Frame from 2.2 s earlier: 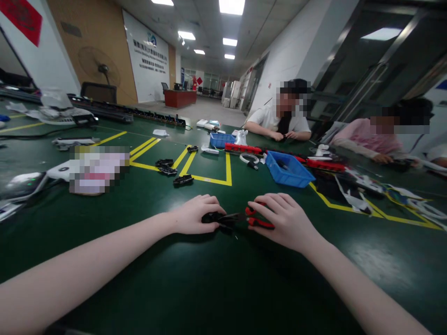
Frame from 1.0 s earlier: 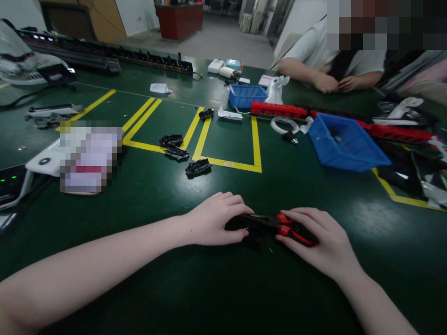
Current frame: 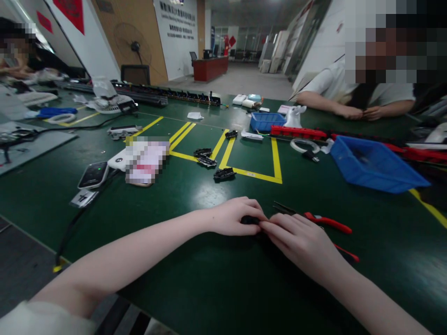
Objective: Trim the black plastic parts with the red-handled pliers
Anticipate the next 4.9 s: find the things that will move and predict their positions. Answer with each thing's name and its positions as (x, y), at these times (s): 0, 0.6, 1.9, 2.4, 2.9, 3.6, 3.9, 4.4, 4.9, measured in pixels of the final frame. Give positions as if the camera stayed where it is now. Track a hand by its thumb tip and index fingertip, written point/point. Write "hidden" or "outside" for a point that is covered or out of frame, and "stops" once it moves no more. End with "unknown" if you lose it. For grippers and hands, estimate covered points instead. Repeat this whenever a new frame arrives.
red-handled pliers: (311, 224) (311, 224) (310, 223) (313, 223) (317, 224) (324, 221) (326, 226) (321, 236) (316, 235)
black plastic part: (254, 222) (253, 224) (265, 236) (265, 236) (265, 236) (268, 236) (265, 226) (265, 220) (261, 220)
left hand: (260, 230)/(267, 226) (260, 241)/(264, 228) unknown
right hand: (273, 227)/(262, 224) (267, 229)/(264, 233) (304, 234)/(309, 210) (310, 235)/(311, 211) (311, 233)/(311, 216) (320, 232)/(323, 213) (318, 239)/(319, 216) (312, 243)/(312, 219) (311, 242)/(310, 219)

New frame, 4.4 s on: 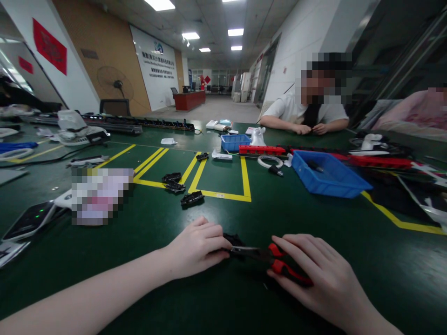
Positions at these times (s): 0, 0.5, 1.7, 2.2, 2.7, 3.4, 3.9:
black plastic part: (233, 245) (229, 245) (225, 246) (227, 244) (223, 243) stops
left hand: (225, 252)/(231, 250) (225, 249)/(226, 247) (226, 254)/(231, 247) (228, 252)/(230, 252) (226, 254)/(238, 233) stops

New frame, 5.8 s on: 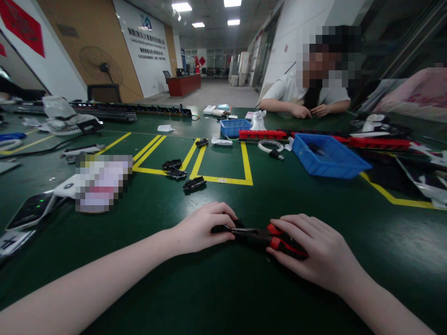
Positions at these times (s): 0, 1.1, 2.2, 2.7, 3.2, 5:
red-handled pliers: (273, 237) (269, 240) (272, 241) (276, 241) (277, 240) (264, 233)
left hand: (233, 237)/(234, 234) (230, 238)/(234, 235) (229, 238)/(235, 235) (231, 239)/(236, 236) (231, 240)/(236, 236) (220, 254)/(243, 226)

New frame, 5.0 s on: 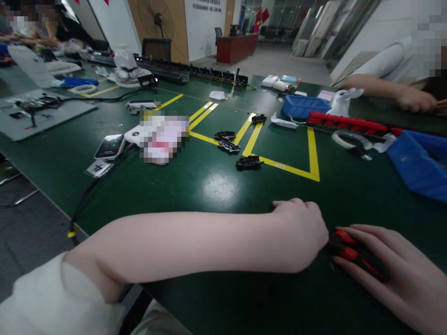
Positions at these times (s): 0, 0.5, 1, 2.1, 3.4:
red-handled pliers: (346, 246) (347, 243) (353, 242) (360, 246) (387, 267)
black plastic part: hidden hidden hidden (295, 220) (304, 226)
left hand: (281, 247)/(310, 227) (295, 256)/(310, 231) unknown
right hand: (344, 262)/(340, 233) (349, 256)/(348, 225) (201, 250)/(203, 203) (352, 261)/(356, 228) (379, 280)/(384, 252)

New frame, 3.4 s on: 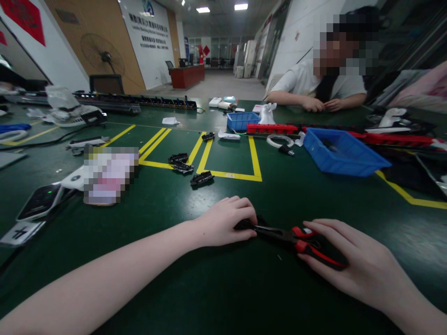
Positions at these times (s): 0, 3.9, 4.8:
red-handled pliers: (299, 240) (310, 248) (309, 247)
left hand: (255, 234)/(254, 226) (257, 238)/(262, 232) (258, 237)/(261, 230)

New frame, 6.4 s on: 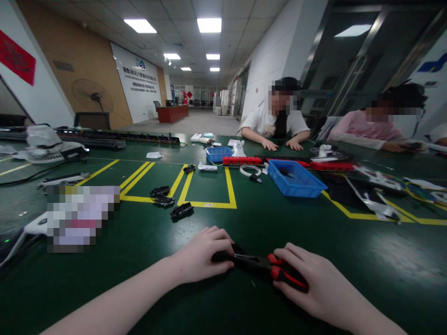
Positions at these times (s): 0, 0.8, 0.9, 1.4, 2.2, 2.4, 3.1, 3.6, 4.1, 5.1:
left hand: (231, 266)/(232, 259) (232, 266)/(234, 259) (232, 266)/(233, 260) (231, 265)/(232, 260) (230, 265)/(232, 262) (230, 265)/(232, 262) (229, 264)/(238, 240) (233, 271)/(234, 248) (237, 270)/(232, 248) (241, 279)/(227, 254)
right hand: (280, 279)/(270, 256) (283, 273)/(274, 245) (282, 274)/(274, 246) (279, 277)/(275, 255) (276, 273)/(272, 251) (274, 274)/(271, 253) (276, 273)/(273, 253) (273, 273)/(271, 254) (273, 276)/(270, 256) (271, 280)/(267, 259)

